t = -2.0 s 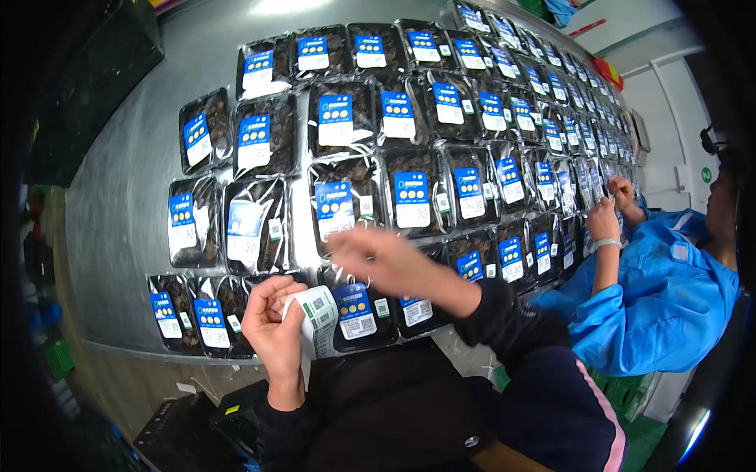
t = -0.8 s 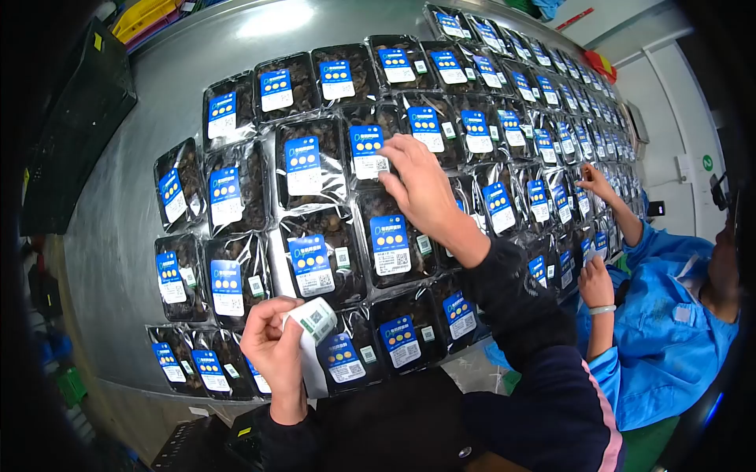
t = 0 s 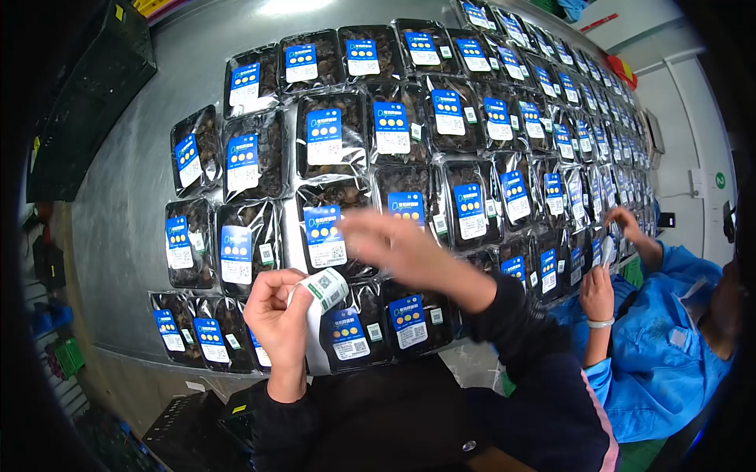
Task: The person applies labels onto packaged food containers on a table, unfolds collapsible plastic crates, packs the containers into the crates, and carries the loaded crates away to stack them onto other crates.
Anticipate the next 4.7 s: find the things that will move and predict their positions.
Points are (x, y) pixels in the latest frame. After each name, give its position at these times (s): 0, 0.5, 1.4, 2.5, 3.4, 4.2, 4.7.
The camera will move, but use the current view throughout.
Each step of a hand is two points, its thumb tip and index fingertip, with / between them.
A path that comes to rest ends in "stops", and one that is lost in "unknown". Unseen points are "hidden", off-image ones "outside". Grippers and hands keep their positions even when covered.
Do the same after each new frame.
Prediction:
white label backing strip: (319, 301) (309, 296) (275, 290) (241, 296) (227, 272) (257, 254) (250, 257)
small QR code sticker: hidden hidden (284, 273) (269, 161) stops
small QR code sticker: hidden hidden hidden (256, 273) (208, 148) stops
left hand: (305, 285)/(297, 281) (301, 280)/(290, 278) (274, 280)/(263, 283) (233, 275)/(222, 271) (221, 268)/(212, 269) (250, 245)/(239, 242) (238, 245)/(229, 238)
right hand: (352, 245)/(347, 228) (362, 142)/(368, 129) (287, 280)/(284, 259) (243, 279)/(232, 261) (196, 159)/(191, 136) (265, 78)/(262, 68) (247, 126)/(252, 116)

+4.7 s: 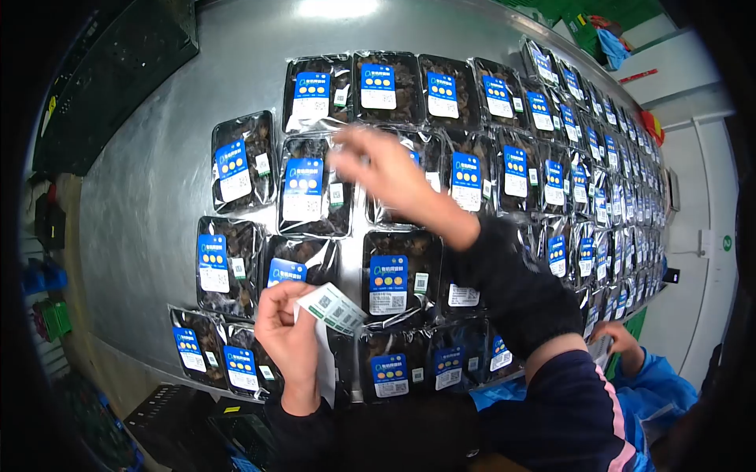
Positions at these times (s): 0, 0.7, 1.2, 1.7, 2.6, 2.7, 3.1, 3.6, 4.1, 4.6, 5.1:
white label backing strip: (327, 314) (377, 312) (368, 309) (374, 325) (374, 320) (363, 340) (303, 426) (312, 463) outside outside outside
left hand: (312, 298)/(301, 291) (349, 302)/(343, 300) (343, 295)/(335, 293) (357, 298)/(347, 307) (360, 310)/(349, 310) (347, 322)/(332, 323) (279, 443)/(259, 411) outside/(238, 465) outside outside outside
right hand: (335, 162)/(336, 146) (422, 103)/(423, 91) (390, 170)/(387, 150) (419, 262)/(415, 250) (411, 203)/(397, 183) (384, 296)/(348, 275) (347, 450)/(330, 437) (369, 464)/(359, 452) (387, 462)/(386, 453) outside/(394, 470) (428, 469)/(430, 460)

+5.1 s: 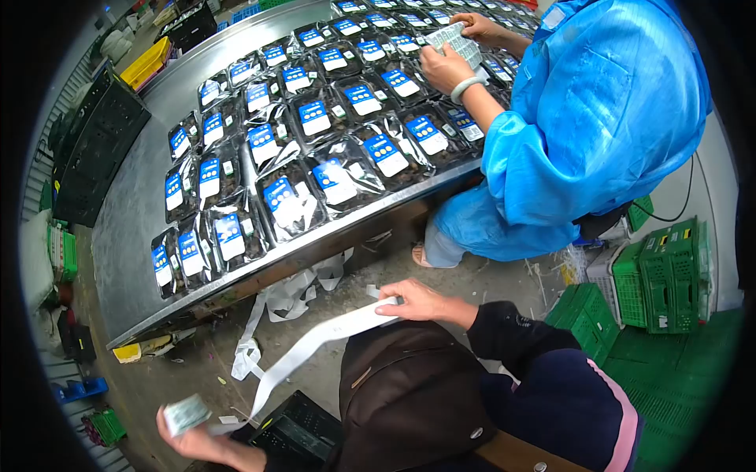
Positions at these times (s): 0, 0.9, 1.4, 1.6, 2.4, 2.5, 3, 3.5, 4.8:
white label backing strip: (283, 366) (353, 431) (373, 432) (375, 432) (408, 419) (417, 417) (476, 389) (588, 329) (582, 215)
left hand: (175, 413)/(164, 407) (283, 434)/(308, 436) (359, 428)/(341, 413) (388, 432)/(378, 417) (420, 422)/(403, 409) (426, 422)/(408, 407) (446, 366)/(447, 373) (600, 281)/(593, 296) (582, 207)/(578, 211)
right hand: (380, 315)/(385, 308) (440, 401)/(423, 399) (376, 396)/(363, 398) (354, 419)/(343, 413) (407, 409)/(403, 392) (413, 408)/(412, 393) (479, 399)/(484, 368) (582, 335)/(576, 328) (582, 221)/(582, 209)

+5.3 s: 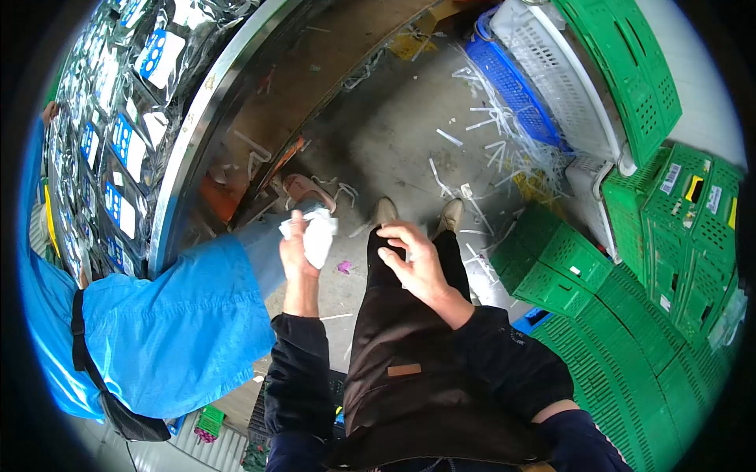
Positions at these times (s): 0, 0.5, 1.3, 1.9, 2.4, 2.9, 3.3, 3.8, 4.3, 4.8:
black collapsible crate: (269, 419) (269, 419) (269, 419) (269, 419) (269, 419) (269, 419) (269, 419) (273, 418) (277, 418) (285, 425)
left hand: (295, 212)/(307, 215) (169, 210)/(185, 195) (398, 328)/(398, 329) (382, 411)/(385, 404) (380, 414)/(381, 411) (359, 420)/(357, 417) (317, 429)/(317, 427) (298, 434)/(297, 433) (266, 441)/(266, 435) (269, 451)/(273, 450)
right hand: (382, 252)/(384, 234) (402, 270)/(398, 263) (442, 319)/(436, 316) (373, 420)/(371, 416) (337, 441)/(336, 436) (283, 455)/(283, 453) (258, 448)/(257, 448) (249, 432)/(245, 427) (249, 435)/(246, 431) (259, 452)/(258, 446)

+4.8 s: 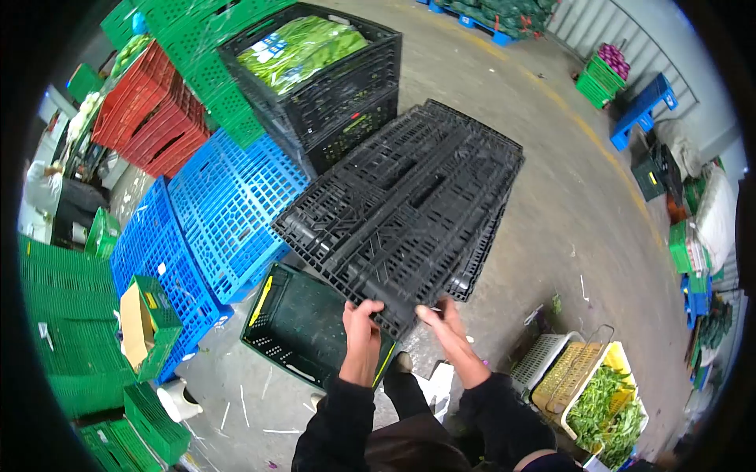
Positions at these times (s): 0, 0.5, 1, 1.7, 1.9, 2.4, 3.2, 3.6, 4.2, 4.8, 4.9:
black collapsible crate: (396, 212) (326, 343) (225, 454) (189, 455) (196, 447) outside outside outside stops
left hand: (377, 305)/(364, 296) outside/(232, 456) outside outside outside outside outside outside outside stops
right hand: (419, 308)/(431, 299) (339, 436)/(338, 419) outside (140, 462)/(153, 457) (155, 466)/(162, 466) outside outside outside outside stops

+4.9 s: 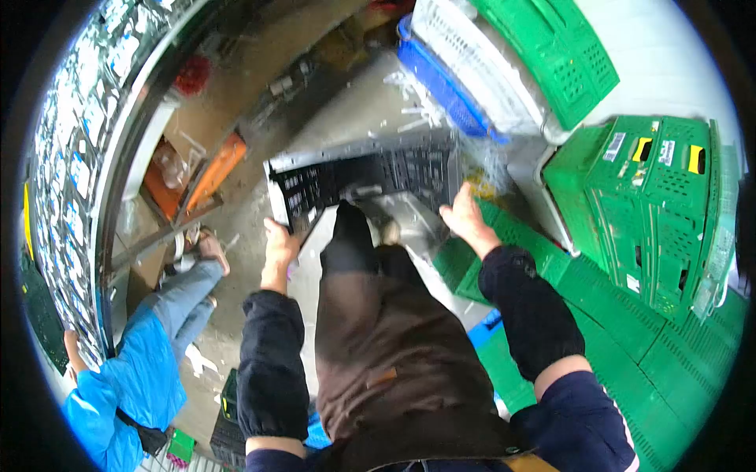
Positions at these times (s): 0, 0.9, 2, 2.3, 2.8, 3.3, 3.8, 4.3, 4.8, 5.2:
black collapsible crate: (364, 179) (358, 152) (370, 186) (370, 190) (367, 182) (361, 159) (428, 108) (606, 54) outside outside
left hand: (294, 233)/(270, 218) (308, 233)/(280, 223) (280, 261)/(302, 249) (282, 261)/(304, 254) (280, 256)/(299, 230) (278, 246)/(298, 239) (344, 266)/(367, 265) (401, 92)/(396, 96) outside outside
right hand: (443, 207)/(469, 181) (442, 180)/(455, 146) (474, 233)/(444, 219) (471, 227)/(445, 218) (396, 251)/(389, 235) (369, 224)/(364, 211) (600, 89)/(586, 72) (718, 201)/(722, 175) (661, 101)/(656, 96) (663, 29)/(667, 26)

